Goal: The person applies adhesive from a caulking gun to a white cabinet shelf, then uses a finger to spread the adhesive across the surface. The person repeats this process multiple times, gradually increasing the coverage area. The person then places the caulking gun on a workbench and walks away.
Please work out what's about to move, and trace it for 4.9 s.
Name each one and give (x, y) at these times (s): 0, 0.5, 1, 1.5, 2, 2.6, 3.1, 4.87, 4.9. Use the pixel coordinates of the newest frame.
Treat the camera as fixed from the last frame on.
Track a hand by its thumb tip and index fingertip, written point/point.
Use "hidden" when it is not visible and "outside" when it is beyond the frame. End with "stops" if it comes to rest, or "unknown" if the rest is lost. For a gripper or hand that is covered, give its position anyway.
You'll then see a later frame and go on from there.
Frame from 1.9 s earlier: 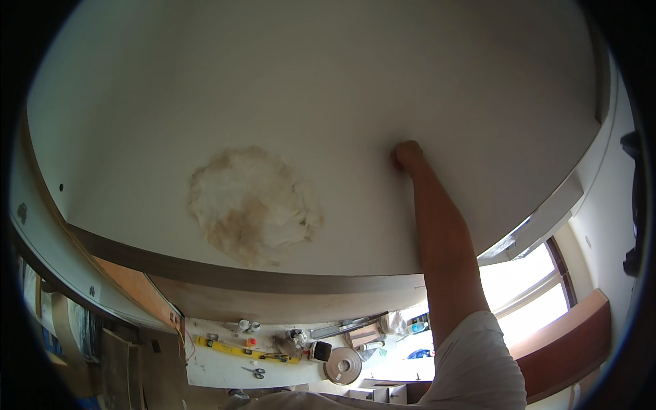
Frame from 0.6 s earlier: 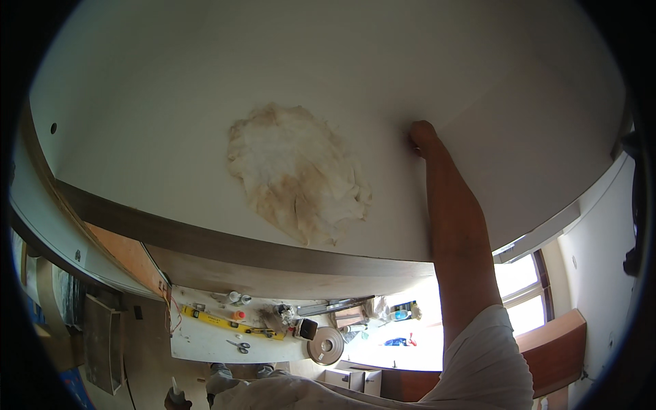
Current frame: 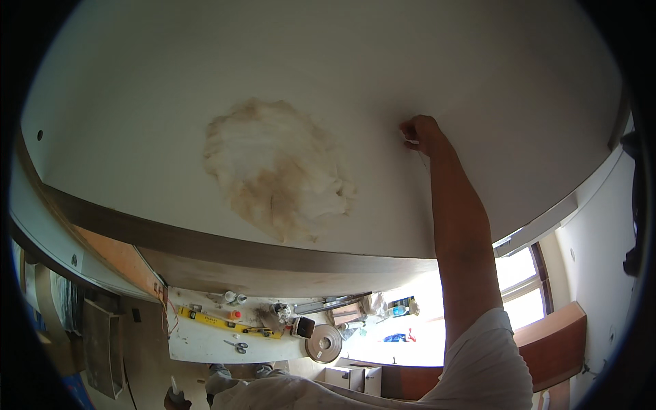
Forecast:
caulking gun with sealant tube: (176, 396) (176, 398) (175, 393) (173, 386) (196, 374) (416, 351) (413, 344) (342, 348) (340, 347)
left hand: (185, 398)/(174, 387) (181, 397)/(176, 391) (180, 391)/(175, 384) (185, 393)/(175, 385) (200, 371)/(189, 361) (459, 354)/(453, 323) (457, 343)/(453, 326) (370, 349)/(359, 332) (368, 348)/(356, 332)
right hand: (407, 124)/(404, 125) (408, 129)/(408, 133) (380, 111)/(377, 114) (334, 199)/(322, 182) (370, 268)/(381, 254) (394, 393)/(378, 366) (395, 382)/(377, 380) (406, 361)/(418, 350) (402, 360)/(413, 349)

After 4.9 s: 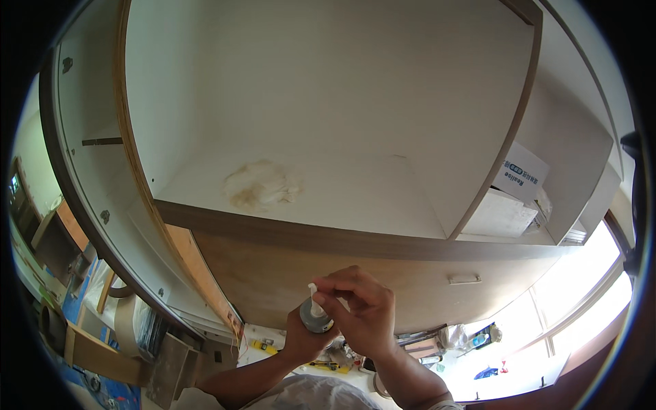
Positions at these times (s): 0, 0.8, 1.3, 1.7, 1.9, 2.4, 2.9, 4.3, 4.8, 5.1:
caulking gun with sealant tube: (317, 317) (254, 343) (238, 380) (231, 398) (229, 395) (224, 398) (223, 405) (222, 405) (228, 367) (256, 332)
left hand: (344, 324)/(333, 307) (265, 348)/(257, 339) outside/(224, 405) (233, 403)/(231, 400) (231, 400)/(230, 397) (227, 401)/(225, 401) (229, 409)/(226, 403) outside/(224, 398) (238, 369)/(228, 361) (273, 339)/(261, 325)
right hand: (320, 300)/(318, 283) (402, 150)/(395, 154) (413, 150)/(410, 155) (413, 153)/(411, 156) (411, 156)/(411, 157) (404, 151)/(404, 153) (405, 143)/(402, 147) (360, 134)/(361, 139) (389, 180)/(376, 165) (306, 208)/(297, 187)

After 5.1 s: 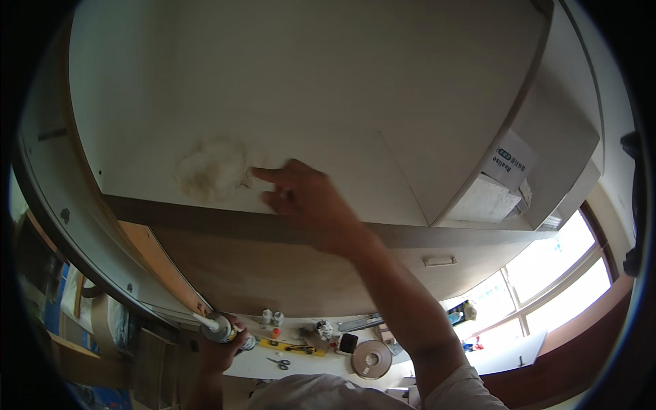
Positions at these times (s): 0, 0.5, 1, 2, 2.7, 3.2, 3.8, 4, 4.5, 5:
caulking gun with sealant tube: (228, 332) (239, 356) (291, 331) (353, 324) (329, 314) (271, 317) (272, 318) (267, 312) (225, 362) hidden
left hand: (246, 337)/(231, 324) (243, 349)/(220, 330) (216, 335)/(212, 290) (366, 315)/(348, 297) (337, 302)/(316, 281) (308, 324)/(300, 310) (296, 327)/(286, 310) (284, 324)/(275, 312) (232, 367)/(222, 354) (217, 402)/(212, 397)
right hand: (271, 195)/(260, 170) (246, 191)/(258, 183) (338, 373)/(324, 350) (373, 359)/(364, 369) (353, 351)/(333, 353) (284, 340)/(288, 315) (266, 313)/(263, 302) (279, 297)/(278, 270) (387, 127)/(388, 134) (385, 128)/(391, 133)

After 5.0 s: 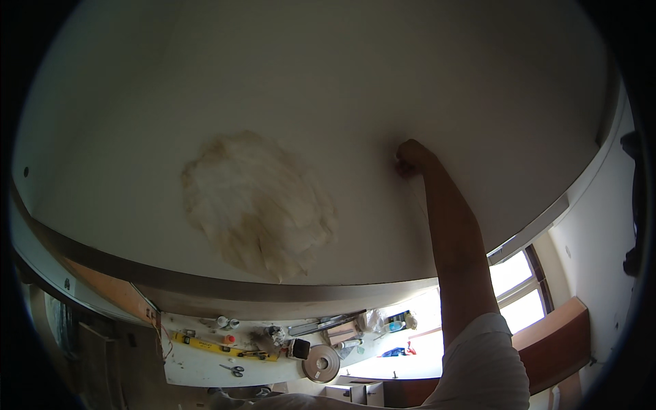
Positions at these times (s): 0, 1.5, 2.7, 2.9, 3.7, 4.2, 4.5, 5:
left hand: outside outside outside outside outside outside/(156, 402) (169, 404)/(156, 394) (195, 377)/(164, 351)
right hand: (397, 153)/(398, 158) (396, 152)/(395, 154) (401, 150)/(398, 153) (405, 154)/(404, 156) (342, 127)/(347, 134) (282, 237)/(275, 214) (279, 233)/(286, 222) (274, 234)/(284, 220)

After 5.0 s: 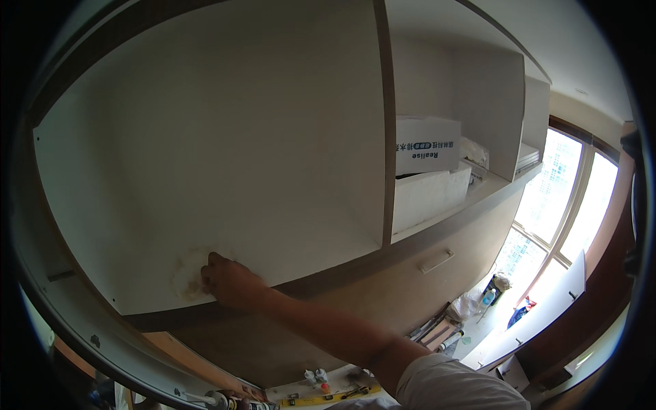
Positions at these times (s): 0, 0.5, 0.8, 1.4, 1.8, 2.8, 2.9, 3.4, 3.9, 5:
caulking gun with sealant tube: hidden (236, 375) (321, 296) (415, 291) (400, 297) (325, 345) (323, 349) (334, 349) (330, 342) (264, 355)
left hand: (244, 401)/(222, 387) (173, 371)/(175, 345) (260, 260)/(280, 250) (415, 262)/(407, 247) (396, 273)/(392, 246) (309, 353)/(295, 317) (312, 354)/(296, 320) (322, 352)/(306, 322) (318, 340)/(301, 315) (289, 358)/(273, 343)
right hand: (209, 287)/(212, 279) (365, 326)/(359, 329) (393, 366)/(369, 340) (447, 355)/(420, 344) (448, 349)/(430, 353) (368, 399)/(366, 404) (366, 400)/(364, 406) (363, 393)/(363, 402) (362, 386)/(363, 394) (228, 342)/(218, 325)

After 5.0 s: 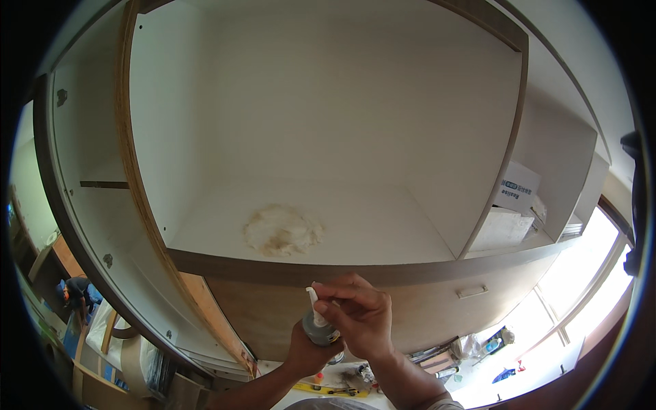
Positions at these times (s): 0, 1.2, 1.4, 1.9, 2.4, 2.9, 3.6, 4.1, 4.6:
caulking gun with sealant tube: (322, 329) (291, 278) stops
left hand: (347, 338)/(335, 320) (311, 287)/(282, 251) stops
right hand: (318, 308)/(319, 289) (426, 66)/(427, 60) (427, 50)/(431, 48) (426, 42)/(430, 40) (426, 39)/(431, 39) (424, 37)/(430, 38) (431, 36)/(441, 33) (423, 44)/(422, 40) (417, 40)/(424, 39)

